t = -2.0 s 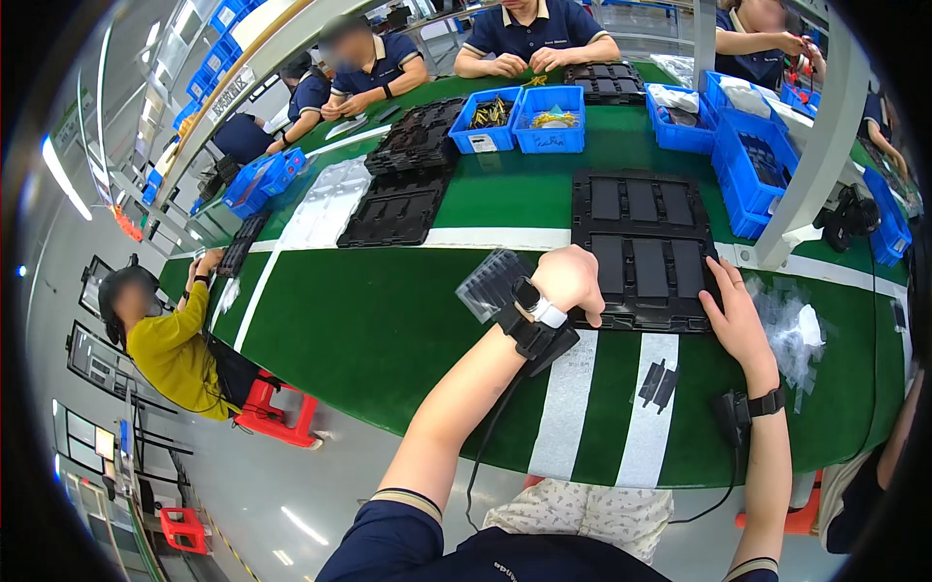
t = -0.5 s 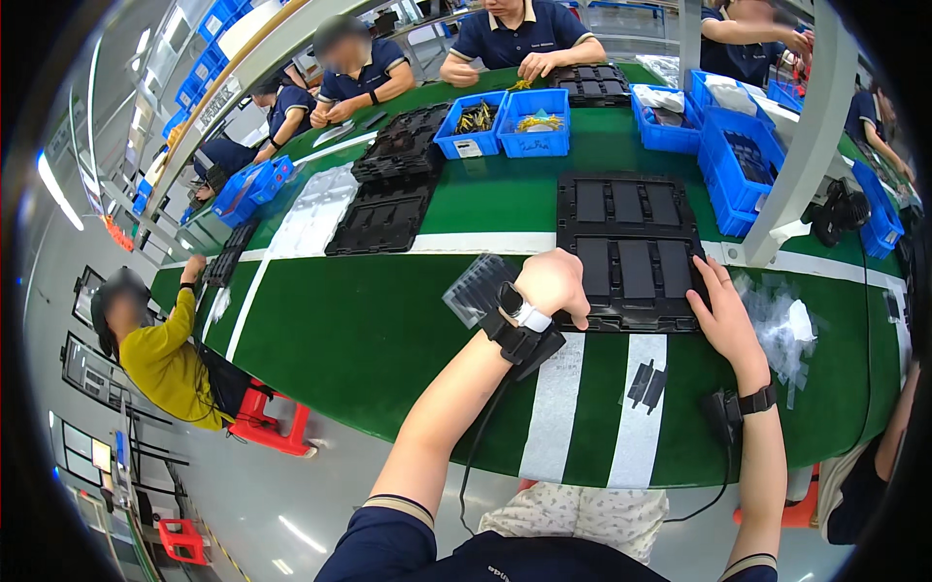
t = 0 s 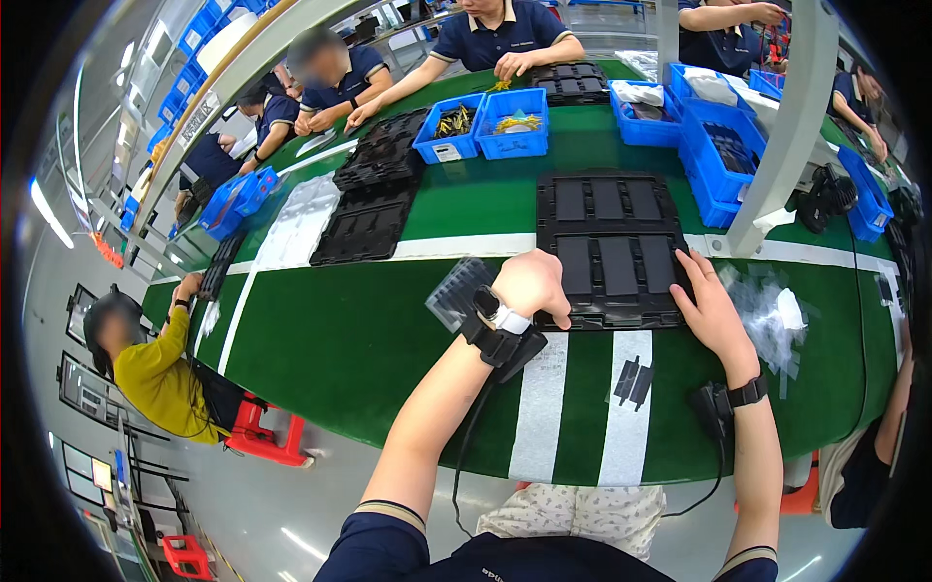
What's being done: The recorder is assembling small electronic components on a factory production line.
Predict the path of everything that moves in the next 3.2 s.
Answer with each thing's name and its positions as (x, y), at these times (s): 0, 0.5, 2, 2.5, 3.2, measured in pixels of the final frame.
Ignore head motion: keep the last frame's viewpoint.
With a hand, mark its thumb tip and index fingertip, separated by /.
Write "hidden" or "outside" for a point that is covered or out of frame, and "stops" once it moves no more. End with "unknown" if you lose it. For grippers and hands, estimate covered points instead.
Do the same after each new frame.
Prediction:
left hand: (561, 325)/(537, 296) (557, 324)/(534, 291) (443, 395)/(432, 367) stops

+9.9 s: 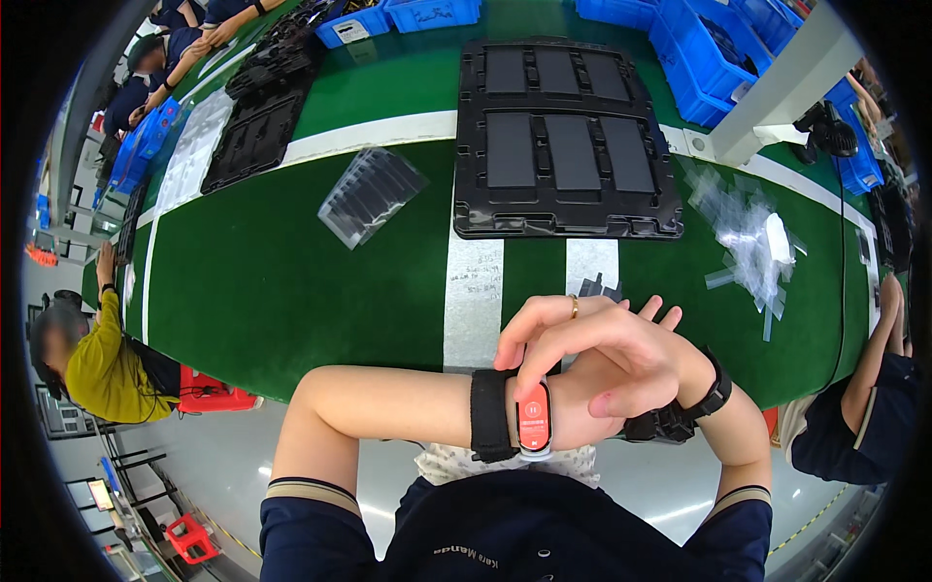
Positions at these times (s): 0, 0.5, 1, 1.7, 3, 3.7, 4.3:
small clear film sheet with black adhesive strips: (596, 291) (596, 291) (596, 291) (548, 268) (584, 318) stops
right hand: (603, 417)/(528, 389) (708, 258)/(632, 234) (659, 190)/(620, 180) (565, 261)/(554, 247) (643, 194)/(625, 185) (600, 289)/(587, 252) (550, 404)/(506, 376)

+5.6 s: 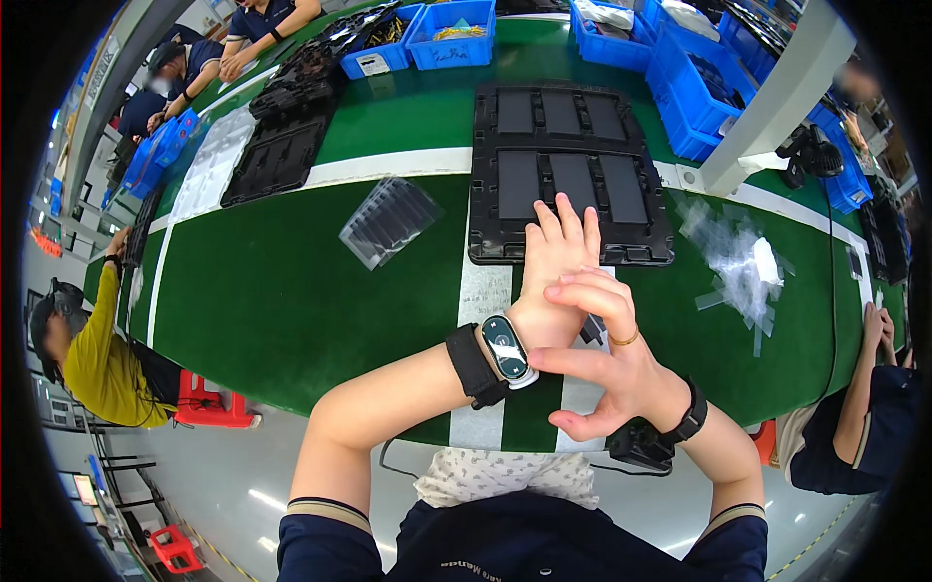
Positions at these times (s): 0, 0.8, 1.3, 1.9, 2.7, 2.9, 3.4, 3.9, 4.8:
right hand: (555, 410)/(530, 365) (546, 417)/(524, 374) (545, 419)/(521, 380) (542, 416)/(512, 376) (545, 418)/(519, 369) (544, 410)/(519, 357) (550, 411)/(529, 357) (551, 416)/(530, 368) (695, 191)/(694, 173)

